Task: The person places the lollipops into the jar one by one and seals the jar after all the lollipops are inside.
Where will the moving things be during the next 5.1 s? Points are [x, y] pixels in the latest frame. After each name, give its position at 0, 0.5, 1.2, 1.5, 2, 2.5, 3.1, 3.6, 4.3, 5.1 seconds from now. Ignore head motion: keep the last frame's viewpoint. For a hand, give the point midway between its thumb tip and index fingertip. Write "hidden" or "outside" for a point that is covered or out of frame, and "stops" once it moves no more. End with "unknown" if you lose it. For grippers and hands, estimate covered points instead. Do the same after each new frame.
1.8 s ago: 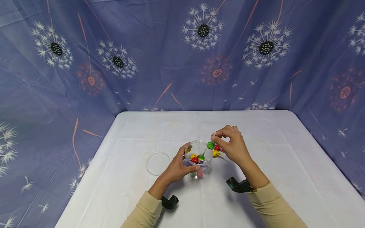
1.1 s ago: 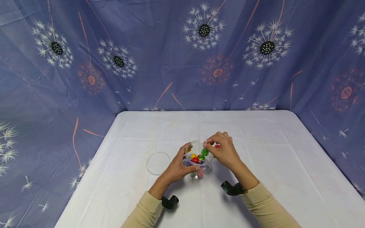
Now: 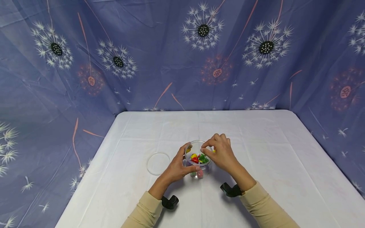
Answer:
yellow lollipop: [216, 153] [216, 153] [216, 153] [216, 153] [216, 153] [216, 153] [216, 153] [225, 158] [218, 146] [200, 147]
right hand: [205, 150] [213, 142] [226, 147] [229, 150] [229, 154] [229, 156] [230, 155] [230, 150] [224, 139] [203, 141]

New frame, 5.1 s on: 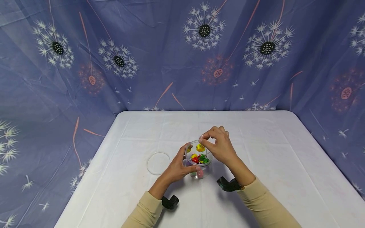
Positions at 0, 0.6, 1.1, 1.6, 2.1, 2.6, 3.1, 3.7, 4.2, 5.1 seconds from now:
yellow lollipop: [201, 147] [195, 152] [192, 154] stops
right hand: [203, 141] [197, 146] [195, 146] [204, 140] [216, 137] [227, 142] [230, 150] [231, 154] [231, 152] [227, 146]

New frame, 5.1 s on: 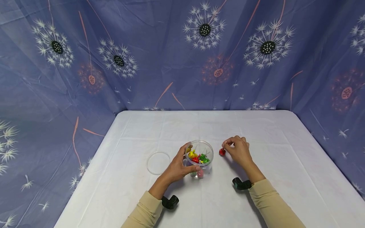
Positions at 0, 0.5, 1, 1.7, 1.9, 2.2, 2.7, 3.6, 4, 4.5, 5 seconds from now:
red lollipop: [222, 152] [219, 145] [209, 145] [204, 155] [203, 156] stops
left hand: [199, 156] [199, 156] [199, 155] [199, 155] [199, 155] [199, 155] [199, 155] [199, 155] [199, 155] [184, 152] [166, 155]
right hand: [227, 146] [224, 138] [213, 137] [205, 148] [205, 150] [205, 151] [210, 143] [209, 154] stops

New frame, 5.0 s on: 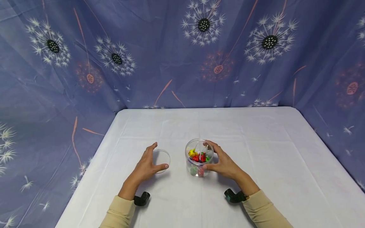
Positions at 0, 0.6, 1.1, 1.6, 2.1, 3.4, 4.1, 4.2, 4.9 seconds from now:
clear round jar lid: [160, 160] [160, 160] [159, 160] [161, 158] [170, 154] [192, 141] [202, 146] [202, 147] [199, 150]
left hand: [165, 154] [162, 160] [161, 160] [163, 157] [172, 153] [188, 141] [206, 146] [207, 147] [198, 151]

